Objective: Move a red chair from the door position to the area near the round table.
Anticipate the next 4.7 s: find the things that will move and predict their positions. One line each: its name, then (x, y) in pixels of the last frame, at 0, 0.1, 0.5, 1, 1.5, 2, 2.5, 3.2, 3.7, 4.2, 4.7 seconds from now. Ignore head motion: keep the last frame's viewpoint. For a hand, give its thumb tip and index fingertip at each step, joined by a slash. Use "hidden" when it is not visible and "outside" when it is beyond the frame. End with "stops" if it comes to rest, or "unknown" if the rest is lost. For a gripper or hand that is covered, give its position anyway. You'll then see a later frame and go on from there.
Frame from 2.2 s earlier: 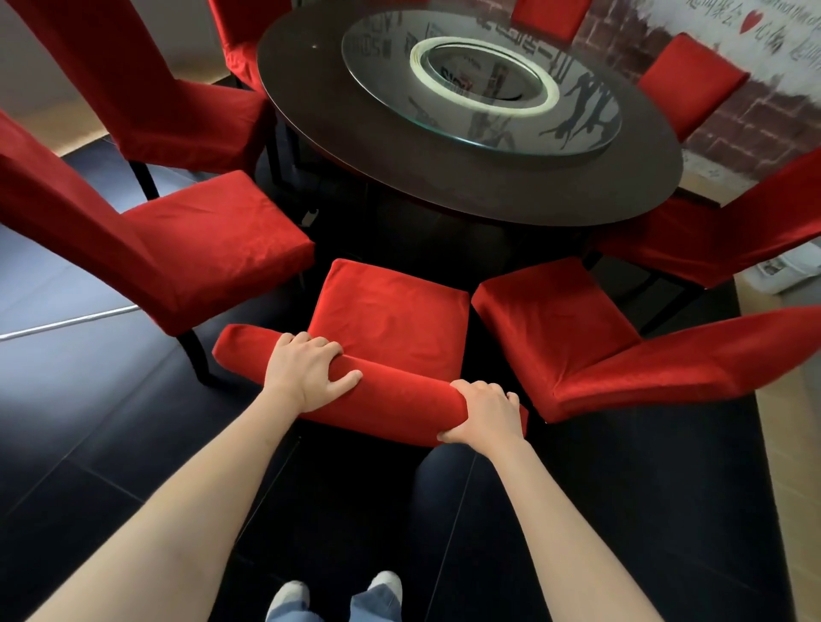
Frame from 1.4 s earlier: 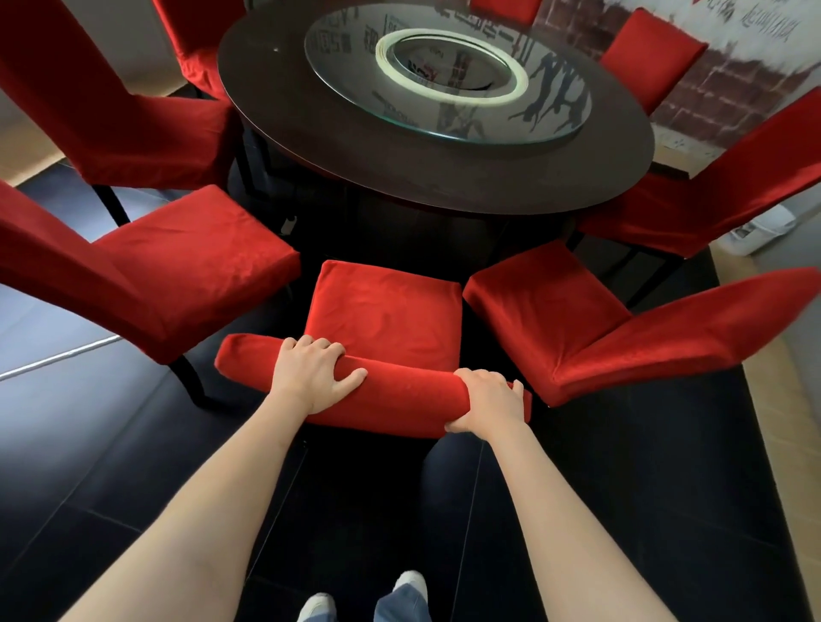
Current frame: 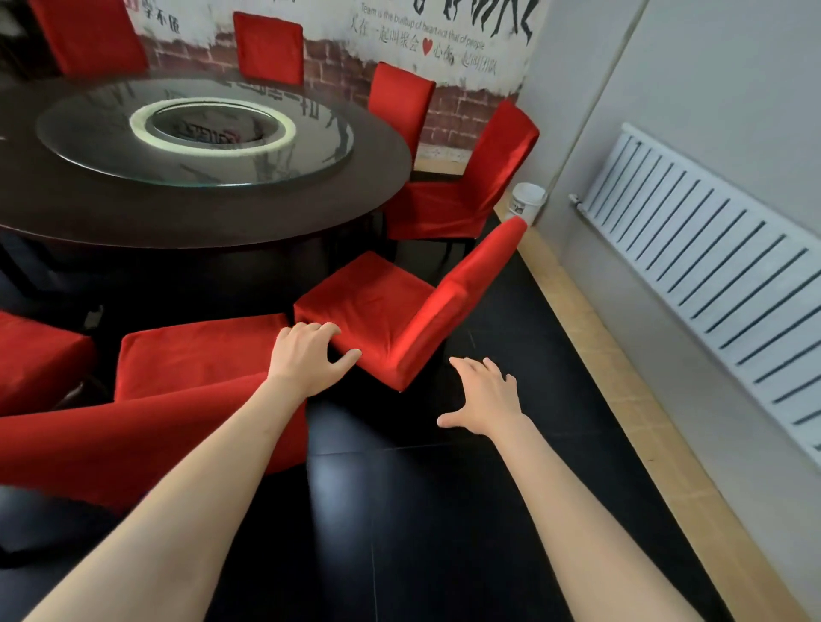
red fabric-covered chair: (410, 314) (410, 314) (410, 314) (410, 314) (410, 314) (410, 314) (405, 311) (413, 312) (415, 309) (429, 300) (428, 298)
left hand: (355, 350)/(334, 332) (388, 347)/(367, 328) (456, 315)/(434, 300) (495, 269)/(476, 258) (502, 254)/(479, 246) (498, 255)/(474, 248) (499, 252)/(466, 260) (502, 269)/(470, 264) (504, 267)/(474, 265) (523, 254)/(492, 257) (520, 250)/(491, 251)
right hand: (437, 416)/(454, 353) (468, 412)/(483, 351) (511, 374)/(523, 325) (545, 323)/(556, 285) (547, 280)/(539, 245) (518, 259)/(503, 230) (508, 254)/(483, 238) (517, 261)/(498, 248) (518, 257)/(499, 245) (529, 244)/(508, 233) (526, 239)/(506, 228)

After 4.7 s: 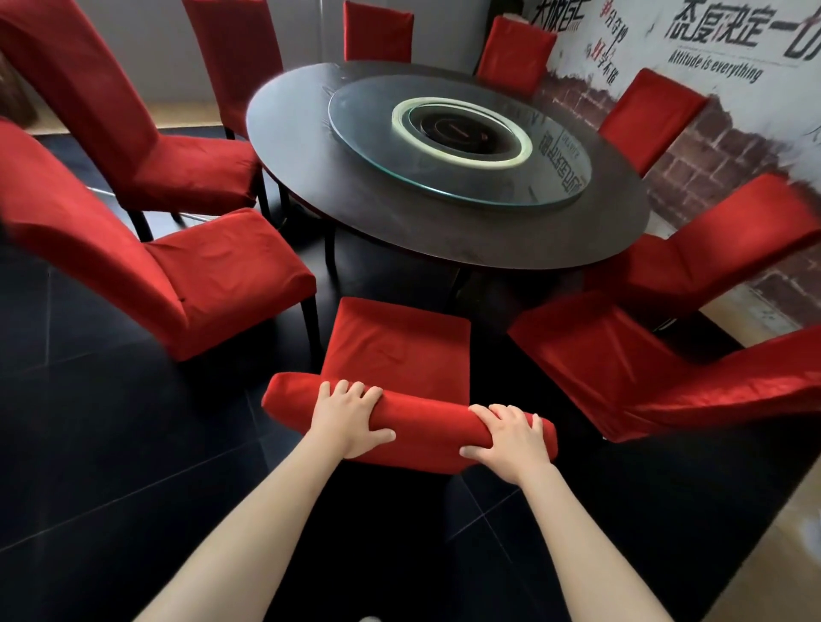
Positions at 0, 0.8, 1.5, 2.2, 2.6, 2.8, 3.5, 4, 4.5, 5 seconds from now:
left hand: (396, 429)/(379, 387) (393, 429)/(379, 387) (390, 418)/(378, 377) (390, 415)/(387, 353) (386, 356)/(381, 304) (383, 341)/(378, 291) (280, 354)/(292, 297) (237, 379)/(259, 312) (253, 383)/(290, 315) (509, 481)/(530, 409)
right hand: (458, 444)/(471, 403) (452, 440)/(471, 404) (449, 430)/(468, 396) (447, 430)/(466, 382) (441, 389)/(465, 339) (431, 373)/(459, 322) (312, 390)/(372, 332) (281, 431)/(356, 363) (296, 463)/(391, 404) (568, 575)/(658, 512)

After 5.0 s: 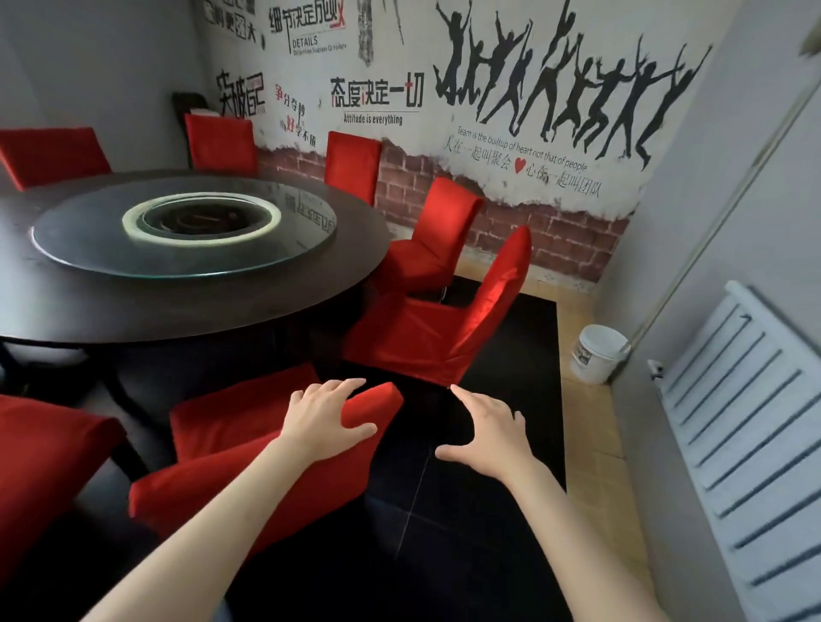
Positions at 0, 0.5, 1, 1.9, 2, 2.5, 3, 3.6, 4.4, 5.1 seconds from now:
left hand: (374, 421)/(362, 372) (469, 377)/(447, 344) (514, 324)/(492, 300) (536, 269)/(512, 256) (531, 267)/(507, 255) (521, 261)/(494, 255) (519, 261)/(495, 266) (522, 258)/(495, 266) (521, 253)/(491, 262) (497, 292)/(473, 291)
right hand: (432, 445)/(453, 378) (513, 387)/(516, 338) (547, 329)/(544, 291) (551, 271)/(535, 246) (546, 266)/(530, 241) (531, 259)/(509, 240) (526, 259)/(506, 249) (522, 260)/(508, 253) (517, 258)/(493, 245) (506, 276)/(476, 254)

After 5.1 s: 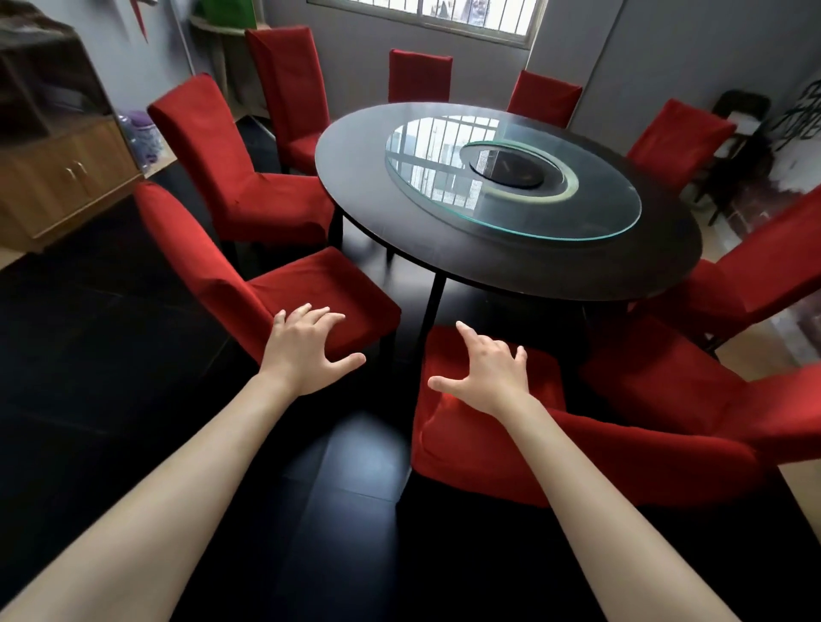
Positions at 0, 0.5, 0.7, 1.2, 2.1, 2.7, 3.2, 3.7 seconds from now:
left hand: (362, 354)/(340, 311) (289, 296)/(269, 264) (238, 282)/(217, 252) (149, 249)/(146, 221) (151, 214)/(167, 200) (171, 219)/(194, 209) (171, 221)/(193, 217) (171, 223)/(192, 217)
right hand: (427, 375)/(459, 317) (331, 330)/(357, 276) (280, 318)/(306, 267) (176, 281)/(221, 237) (147, 242)/(200, 219) (161, 251)/(216, 240) (165, 256)/(206, 247) (164, 257)/(204, 248)

